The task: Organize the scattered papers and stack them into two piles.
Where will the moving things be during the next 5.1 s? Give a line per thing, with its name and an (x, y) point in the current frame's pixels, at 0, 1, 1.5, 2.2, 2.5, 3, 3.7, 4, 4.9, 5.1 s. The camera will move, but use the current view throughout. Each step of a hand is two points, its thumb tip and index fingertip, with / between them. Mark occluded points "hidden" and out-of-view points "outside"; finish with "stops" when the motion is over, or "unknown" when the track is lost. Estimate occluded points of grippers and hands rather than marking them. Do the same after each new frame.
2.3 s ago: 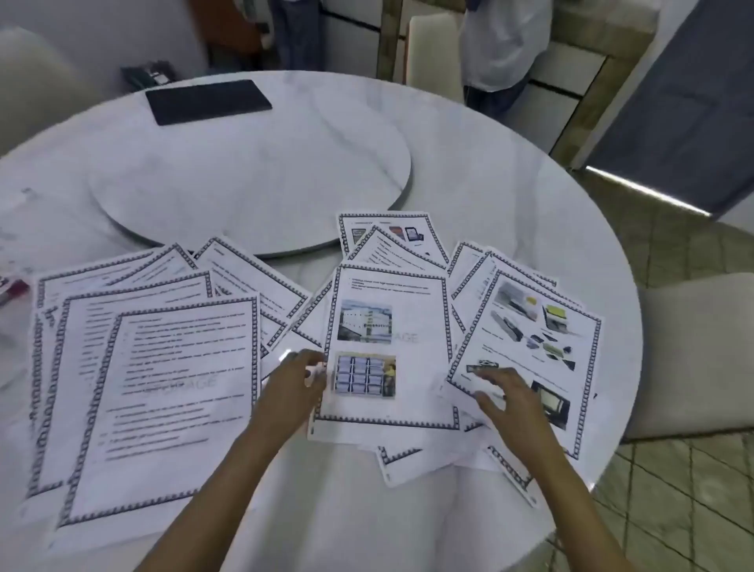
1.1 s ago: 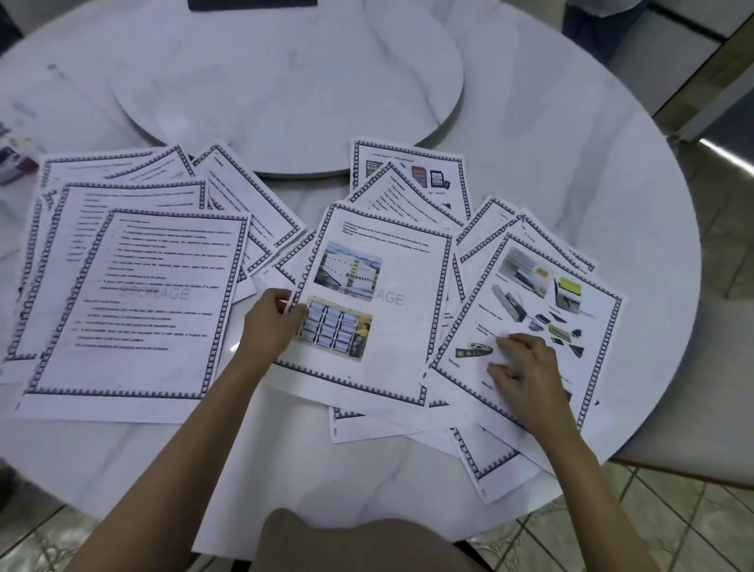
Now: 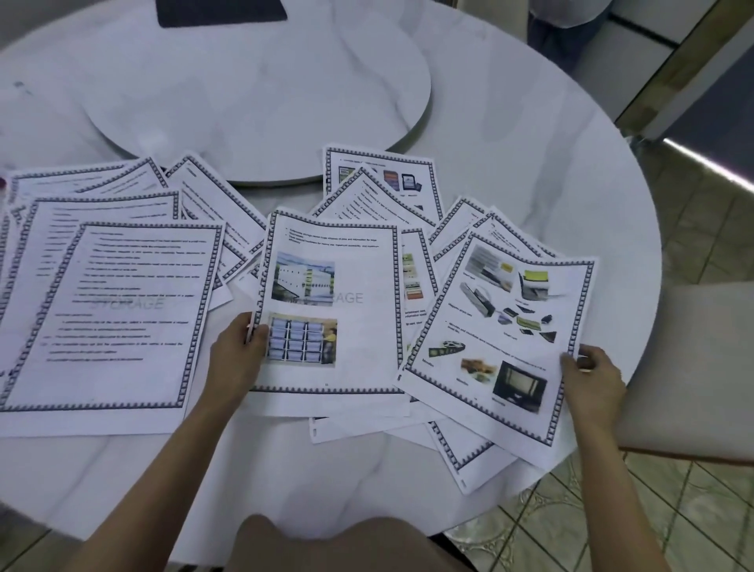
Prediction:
sheet with building and locker photos: (330, 311) (273, 327) hidden hidden hidden hidden hidden hidden hidden hidden
sheet with card reader and microfilm pictures: (500, 344) (368, 325) (306, 337) (224, 338) (215, 342) (217, 338) hidden hidden hidden hidden
sheet with cassette and colourful card pictures: (415, 289) (415, 289) (415, 289) (357, 331) (349, 330) (391, 298) (159, 368) (153, 377) (177, 321) (175, 303)
sheet with blue table: hidden (507, 298) (507, 298) (507, 298) (507, 298) (507, 298) (507, 298) (507, 298) (492, 307) (488, 303)
left hand: (261, 322)/(268, 319) (257, 325)/(273, 320) (242, 329)/(246, 321) (153, 341)/(164, 341) (153, 341)/(161, 345) (146, 338)/(143, 322) (154, 340)/(159, 326) (169, 350)/(166, 330) (140, 315)/(149, 302) (133, 299)/(142, 286)
right hand: (571, 354)/(578, 347) (435, 304)/(431, 300) (419, 301)/(415, 292) (429, 323)/(453, 307) (436, 321)/(445, 311) (510, 297)/(502, 293) (331, 328)/(326, 331) (310, 338)/(309, 338) (489, 361)/(537, 365) (494, 359)/(540, 358)

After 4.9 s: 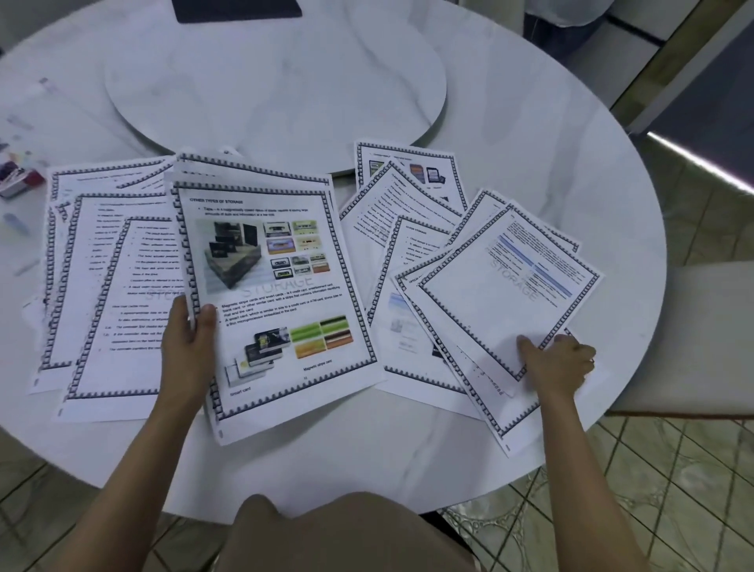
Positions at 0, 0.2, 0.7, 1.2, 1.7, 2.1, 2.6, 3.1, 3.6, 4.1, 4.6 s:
sheet with cassette and colourful card pictures: (278, 301) (265, 287) (310, 308) (324, 328) (331, 328) (332, 324) (319, 330) hidden hidden hidden hidden
sheet with blue table: (509, 292) (505, 290) (480, 289) (477, 289) (484, 292) (513, 283) (439, 276) (333, 338) (328, 336) (322, 335) (318, 331)
optical discs bullet text sheet: (501, 407) (501, 407) (501, 407) (501, 407) (501, 407) (501, 407) (501, 407) (501, 407) (501, 407) (492, 326) (523, 314)
left hand: (209, 302)/(214, 291) (205, 287)/(209, 275) (245, 305)/(250, 297) (265, 326)/(268, 316) (269, 326)/(256, 314) (270, 323)/(259, 312) (269, 325)/(264, 313) (271, 326)/(271, 311) (271, 324)/(268, 312) (270, 324)/(265, 318) (269, 325)/(256, 317)
right hand: (521, 339)/(564, 342) (524, 337)/(565, 336) (536, 330)/(556, 306) (530, 310)/(556, 302) (553, 298)/(555, 293) (586, 280)/(577, 277) (501, 272)/(494, 277) (393, 304)/(389, 309) (506, 291)/(501, 281) (515, 301)/(529, 278) (561, 273)/(555, 270)

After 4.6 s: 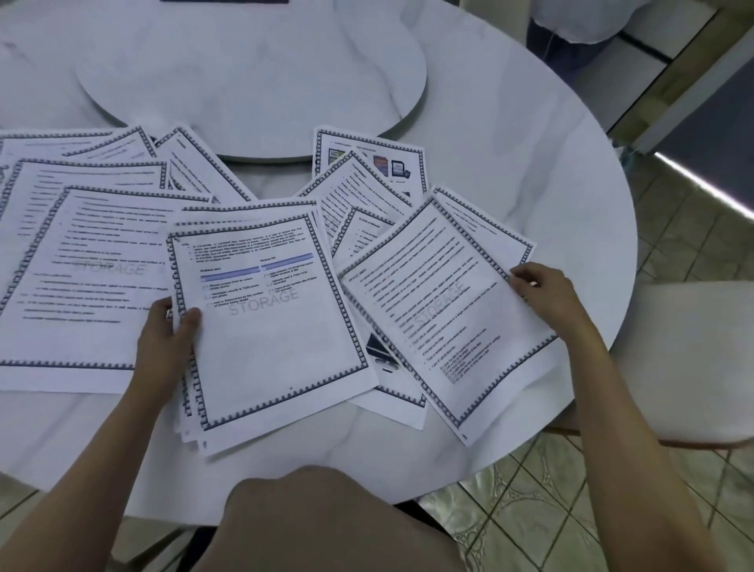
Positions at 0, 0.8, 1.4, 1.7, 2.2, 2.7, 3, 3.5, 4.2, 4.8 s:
sheet with blue table: (269, 321) (267, 323) (228, 330) hidden hidden hidden hidden hidden hidden hidden
optical discs bullet text sheet: (448, 313) (425, 245) (335, 286) (292, 310) (260, 323) (263, 319) (264, 319) (262, 314) (252, 310) hidden
mostly blank sheet with short list: (489, 236) (489, 236) (489, 236) (489, 236) (489, 236) (489, 236) (442, 277) (445, 276) (376, 259) (256, 310)
left hand: (192, 306)/(184, 297) (187, 302)/(187, 292) (184, 302)/(191, 294) (182, 301)/(195, 296) (191, 310)/(200, 293) (192, 309)/(200, 294) (192, 310)/(199, 294) (189, 307)/(195, 291) (177, 295)/(191, 286) (188, 292)/(198, 281)
right hand: (510, 276)/(507, 273) (500, 258)/(492, 252) (413, 284)/(407, 278) (370, 303)/(367, 297) (352, 309)/(350, 302) (474, 302)/(498, 303) (468, 313)/(513, 317) (498, 297)/(508, 294) (443, 277)/(439, 274) (340, 307)/(335, 299)

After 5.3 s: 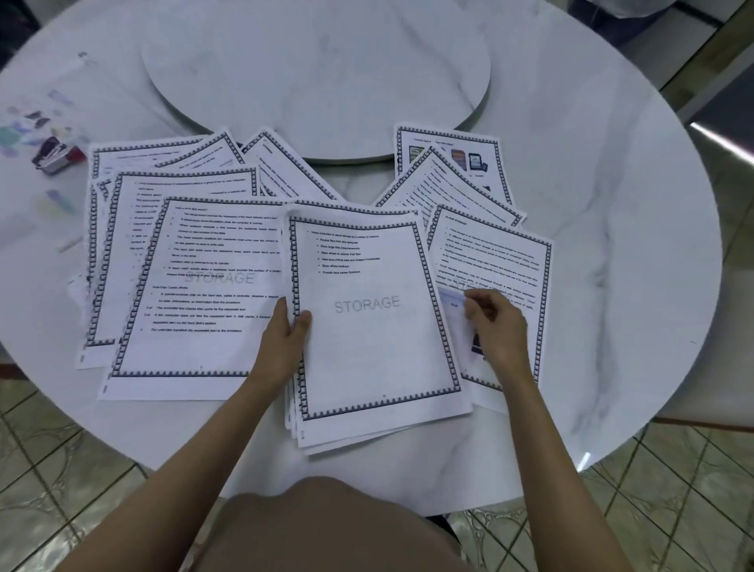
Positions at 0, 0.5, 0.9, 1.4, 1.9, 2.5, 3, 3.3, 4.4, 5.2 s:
mostly blank sheet with short list: (370, 321) (360, 318) (352, 319) (353, 324) (348, 320) (297, 315) hidden hidden hidden hidden
sheet with monitor picture: (483, 297) (483, 297) (490, 305) (551, 271) (550, 262) (425, 313) (311, 316) (294, 314) (322, 316) (345, 309)
flash memory text sheet: (434, 191) (434, 191) (434, 191) (434, 191) (434, 191) (434, 191) (434, 191) (434, 191) (488, 260) (525, 282)
left hand: (307, 307)/(305, 289) (292, 302)/(289, 282) (282, 308)/(277, 288) (282, 310)/(278, 291) (278, 303)/(276, 287) (240, 291)/(246, 277) (244, 286)/(249, 272) (238, 285)/(237, 270) (261, 295)/(252, 283) (284, 291)/(270, 276)
right hand: (470, 299)/(466, 291) (521, 311)/(551, 307) (540, 313)/(551, 299) (623, 248)/(626, 241) (623, 257)/(626, 253) (500, 304)/(497, 298) (398, 293)/(395, 291) (397, 286)/(397, 281) (549, 306)/(563, 289) (589, 297)/(591, 288)

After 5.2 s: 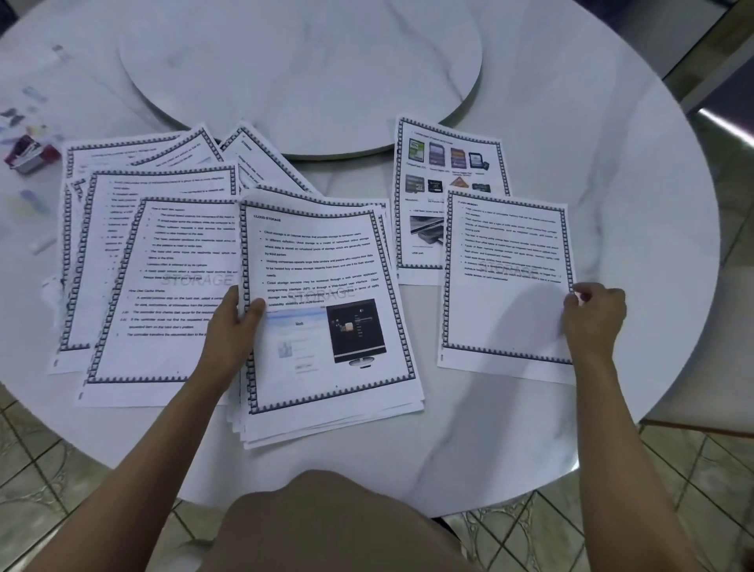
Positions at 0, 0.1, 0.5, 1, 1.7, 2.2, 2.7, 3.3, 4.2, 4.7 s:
sheet with monitor picture: (323, 311) (324, 310) (323, 306) (324, 303) (325, 304) (323, 304) (317, 311) (257, 318) hidden hidden
flash memory text sheet: (509, 283) (505, 282) (505, 282) (505, 282) (505, 282) (505, 282) (505, 282) (505, 282) (486, 350) (506, 312)
sheet with memory card pictures: (448, 189) (448, 189) (448, 189) (452, 189) (509, 71) (500, 76) (489, 81) (352, 303) (322, 318) (336, 319)
left hand: (260, 294)/(248, 278) (260, 295)/(255, 278) (264, 292)/(263, 277) (270, 291)/(268, 283) (269, 292)/(272, 281) (262, 289)/(254, 277) (257, 297)/(263, 282) (252, 296)/(250, 289) (257, 304)/(259, 289) (266, 299)/(272, 291)
right hand: (577, 297)/(580, 288) (566, 272)/(564, 267) (523, 198)/(532, 194) (486, 185)/(520, 179) (562, 97)/(565, 112) unknown

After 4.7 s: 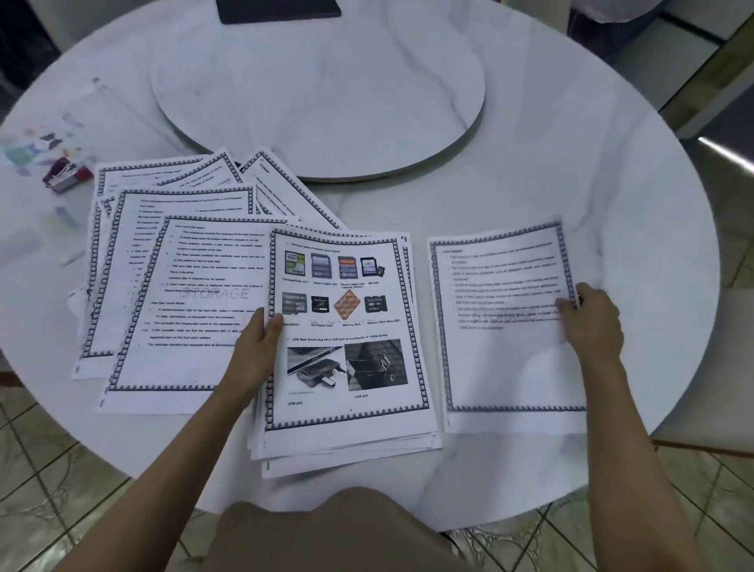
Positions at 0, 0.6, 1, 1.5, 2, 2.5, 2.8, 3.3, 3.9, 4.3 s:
flash memory text sheet: (509, 328) (511, 274) (385, 334) (385, 335) (467, 220) (449, 242) (452, 232) (458, 297) (452, 316) (452, 316)
sheet with memory card pictures: (344, 333) (361, 335) (311, 291) hidden hidden hidden hidden hidden hidden hidden
left hand: (279, 311)/(284, 304) (298, 315)/(295, 305) (311, 310)/(302, 300) (335, 309)/(313, 285) (386, 237)/(364, 206) (388, 293)/(373, 264) (387, 287)/(393, 276) (413, 306)/(405, 301) (360, 344)/(360, 326) (243, 345)/(249, 323)
right hand: (561, 298)/(562, 310) (573, 252)/(563, 265) (445, 300)/(443, 301) (457, 310)/(475, 294) (556, 226)/(542, 242) (517, 276)/(530, 301) (524, 275)/(528, 300) (534, 292)/(526, 287) (510, 287)/(507, 275) (395, 285)/(392, 275)

